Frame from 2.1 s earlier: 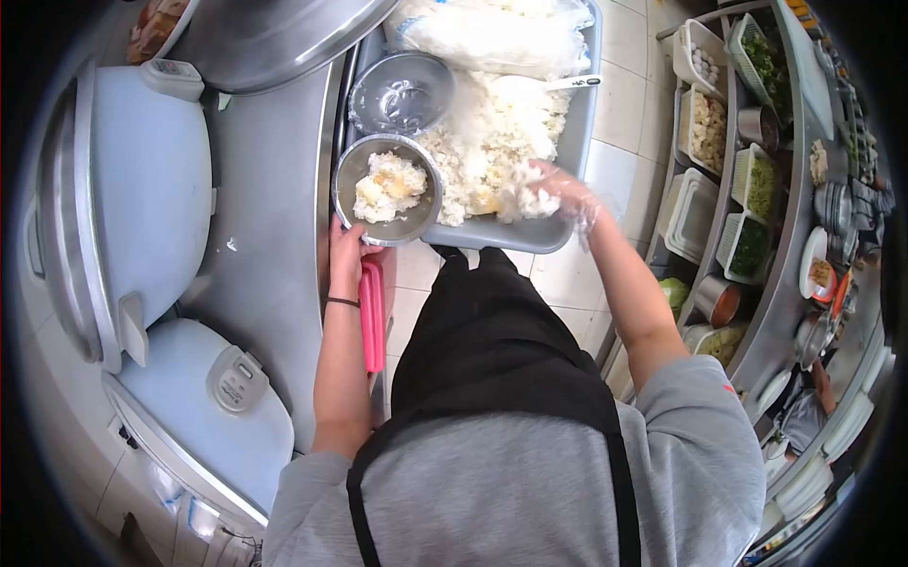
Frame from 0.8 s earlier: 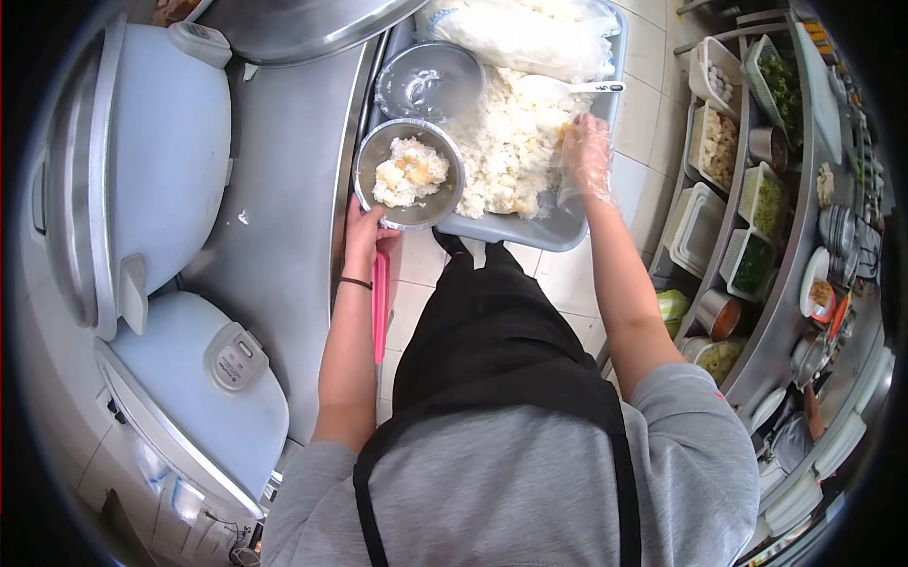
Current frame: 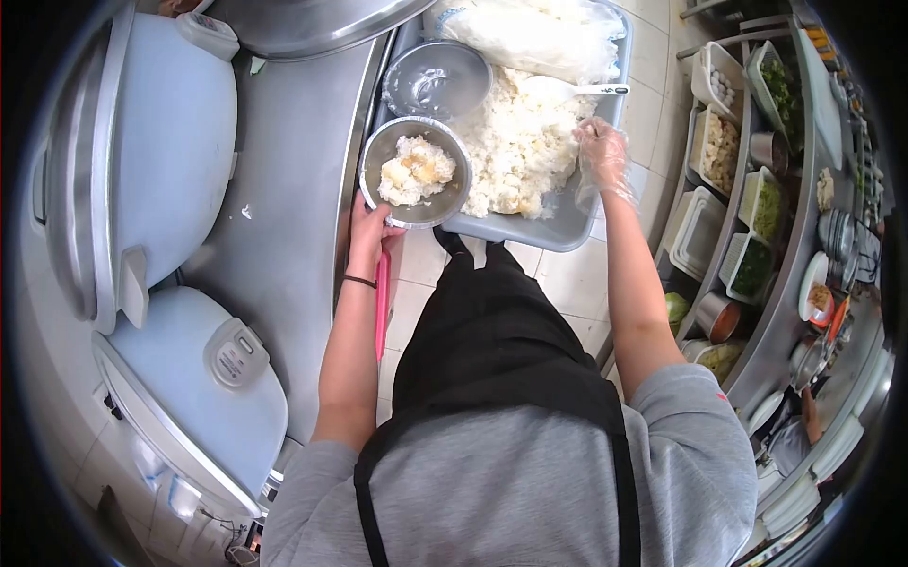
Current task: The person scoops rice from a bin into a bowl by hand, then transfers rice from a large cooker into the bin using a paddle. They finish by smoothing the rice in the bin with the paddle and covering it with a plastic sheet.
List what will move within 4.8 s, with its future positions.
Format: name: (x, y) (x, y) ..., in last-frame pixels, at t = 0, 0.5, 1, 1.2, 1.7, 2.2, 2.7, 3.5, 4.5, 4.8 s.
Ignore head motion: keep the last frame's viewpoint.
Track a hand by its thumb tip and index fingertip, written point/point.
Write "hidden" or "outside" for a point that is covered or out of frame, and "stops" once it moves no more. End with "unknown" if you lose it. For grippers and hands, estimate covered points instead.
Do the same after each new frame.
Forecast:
steel bowl with crusty rice: (416, 172) (417, 172) (414, 172) (413, 171) (414, 171) (415, 171) (415, 171) (415, 171) (326, 107) (298, 104)
left hand: (388, 203)/(379, 179) (390, 206)/(382, 180) (387, 205)/(377, 181) (388, 206)/(379, 182) (388, 202)/(379, 178) (389, 202)/(381, 179) (391, 201)/(383, 178) (389, 203)/(377, 179) (296, 167)/(281, 134) (286, 156)/(264, 136)
right hand: (578, 129)/(584, 125) (509, 126)/(507, 116) (502, 190)/(504, 190) (496, 193)/(502, 188) (523, 158)/(517, 158) (584, 107)/(591, 89) (543, 146)/(559, 123) (560, 140)/(564, 128) (484, 156)/(480, 148) (452, 184)/(446, 170)

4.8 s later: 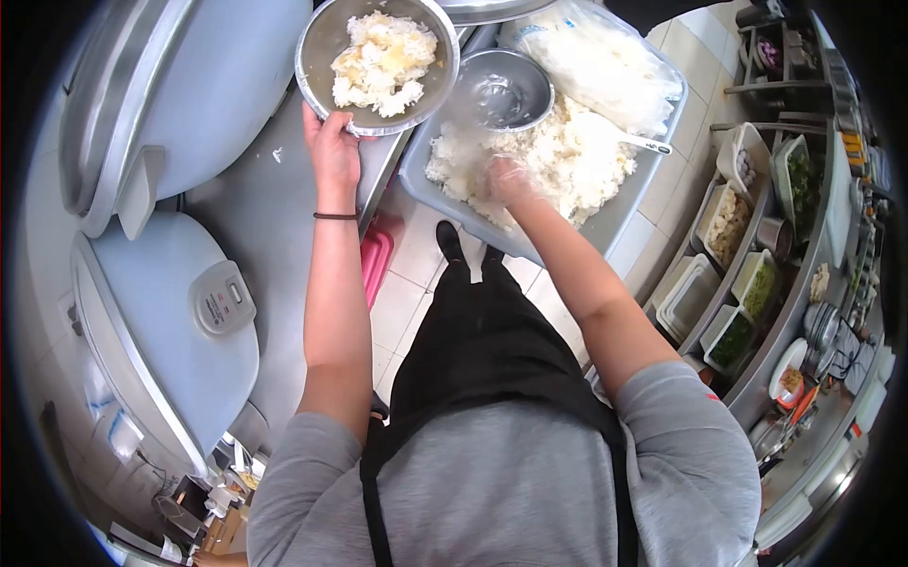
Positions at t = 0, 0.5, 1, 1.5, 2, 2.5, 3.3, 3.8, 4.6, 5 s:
steel bowl with crusty rice: (377, 61) (377, 64) (376, 63) (375, 64) (386, 63) (514, 121) (385, 77) (388, 79) stops
left hand: (347, 107)/(331, 80) (349, 110)/(326, 85) (348, 110)/(324, 83) (349, 110)/(325, 83) (350, 106)/(335, 76) (470, 146)/(472, 107) (352, 124)/(328, 98) stops
right hand: (490, 188)/(487, 174) (564, 171)/(560, 140) (565, 135)/(568, 114) (559, 133)/(555, 120) (596, 143)/(585, 124) (543, 138)/(530, 105) (484, 196)/(479, 181) (542, 184)/(536, 174) (459, 187)/(477, 171) (517, 187)/(496, 174)

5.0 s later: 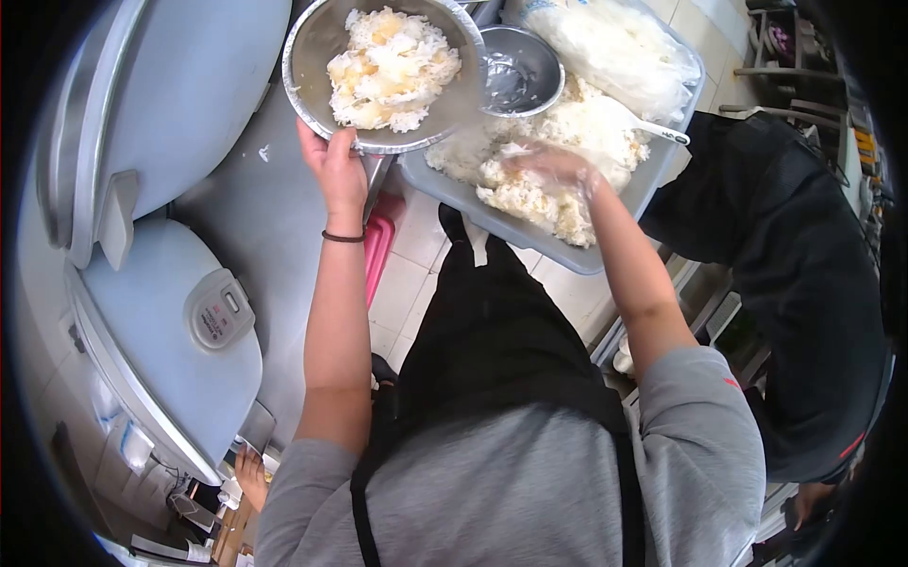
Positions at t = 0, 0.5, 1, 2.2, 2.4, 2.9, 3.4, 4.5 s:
right hand: (524, 175)/(502, 162) (587, 135)/(597, 112) (486, 191)/(493, 162) (591, 132)/(587, 122) (597, 161)/(596, 154) (596, 134)/(582, 107) (606, 136)/(613, 120) (585, 171)/(578, 149)

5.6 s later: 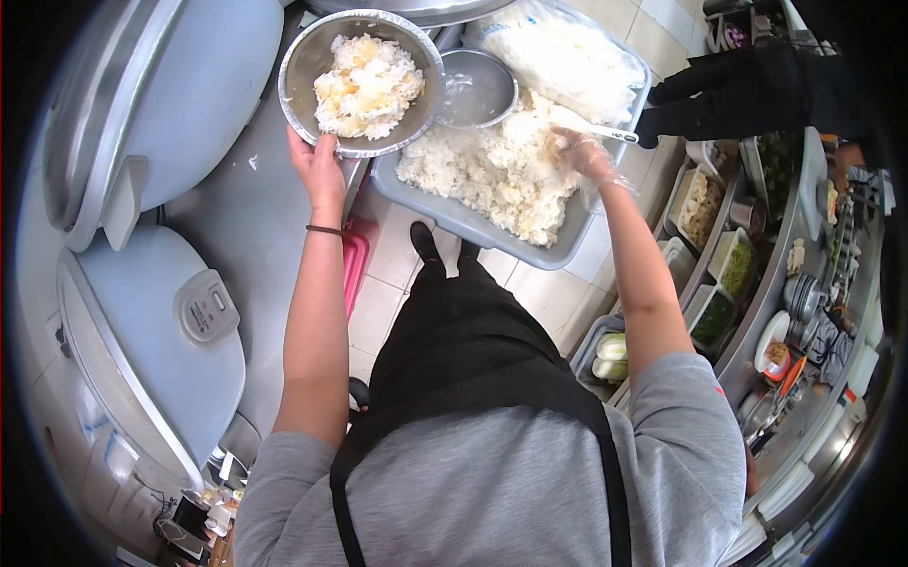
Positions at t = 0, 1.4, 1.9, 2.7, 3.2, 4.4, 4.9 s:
steel bowl with crusty rice: (362, 82) (431, 70) hidden hidden hidden hidden hidden
left hand: (331, 129)/(312, 105) (368, 120)/(367, 85) outside outside (522, 135)/(506, 108) (334, 142)/(328, 126) (326, 142)/(323, 130)
right hand: (560, 149)/(555, 135) (587, 69)/(578, 69) (600, 207)/(608, 196) (568, 184)/(576, 173) (528, 155)/(527, 132) (452, 176)/(444, 167) (485, 178)/(474, 156)

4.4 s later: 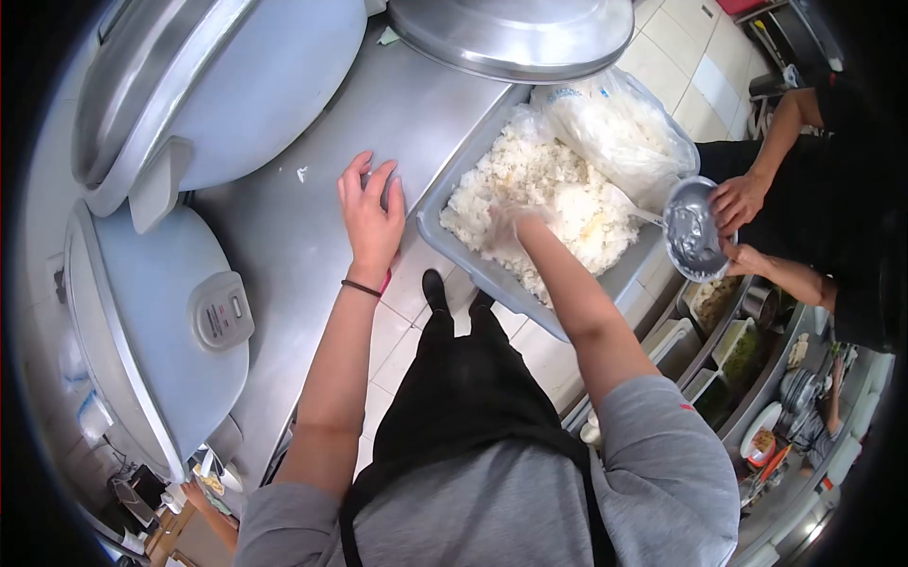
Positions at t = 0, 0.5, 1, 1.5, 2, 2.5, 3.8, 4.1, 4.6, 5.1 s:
white plastic rice paddle: (634, 211) (634, 211) (634, 211) (634, 211) (634, 211) (634, 211) (656, 235) (648, 250) (642, 219) (638, 200)
left hand: (396, 180)/(393, 162) (388, 178)/(387, 164) (389, 177)/(390, 164) (387, 178)/(388, 167) (390, 177)/(392, 167) (387, 179)/(389, 169) (284, 169)/(281, 156) (474, 182)/(479, 161) (566, 208)/(577, 206) (564, 256)/(562, 229)
right hand: (494, 232)/(487, 220) (530, 245)/(524, 220) (478, 139)/(487, 138) (508, 238)/(512, 232) (452, 210)/(452, 203) (541, 225)/(536, 211) (641, 268)/(643, 262) (641, 281)/(640, 266) (572, 256)/(565, 219) (643, 215)/(642, 208)

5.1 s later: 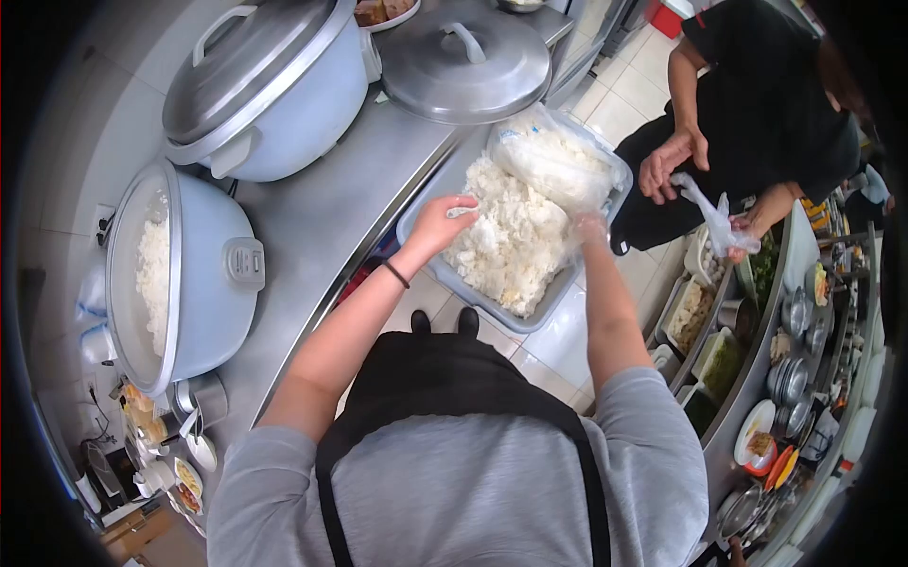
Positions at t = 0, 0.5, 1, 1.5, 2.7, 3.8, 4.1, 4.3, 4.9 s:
white plastic rice paddle: (579, 215) (565, 172) (590, 151) (461, 31) (217, 297) (173, 248) (189, 253) (179, 270) (164, 272)
left hand: (473, 212)/(474, 199) (451, 226)/(456, 222) (462, 243)/(470, 232) (128, 345)/(133, 342) (129, 376)/(111, 361) stops
right hand: (576, 220)/(577, 217) (573, 180)/(579, 173) (588, 161)/(596, 148) (427, 67)/(436, 34) (176, 327)/(173, 312) (142, 272)/(148, 254) (158, 273)/(166, 257) (153, 294)/(161, 279) (139, 296)/(145, 287)

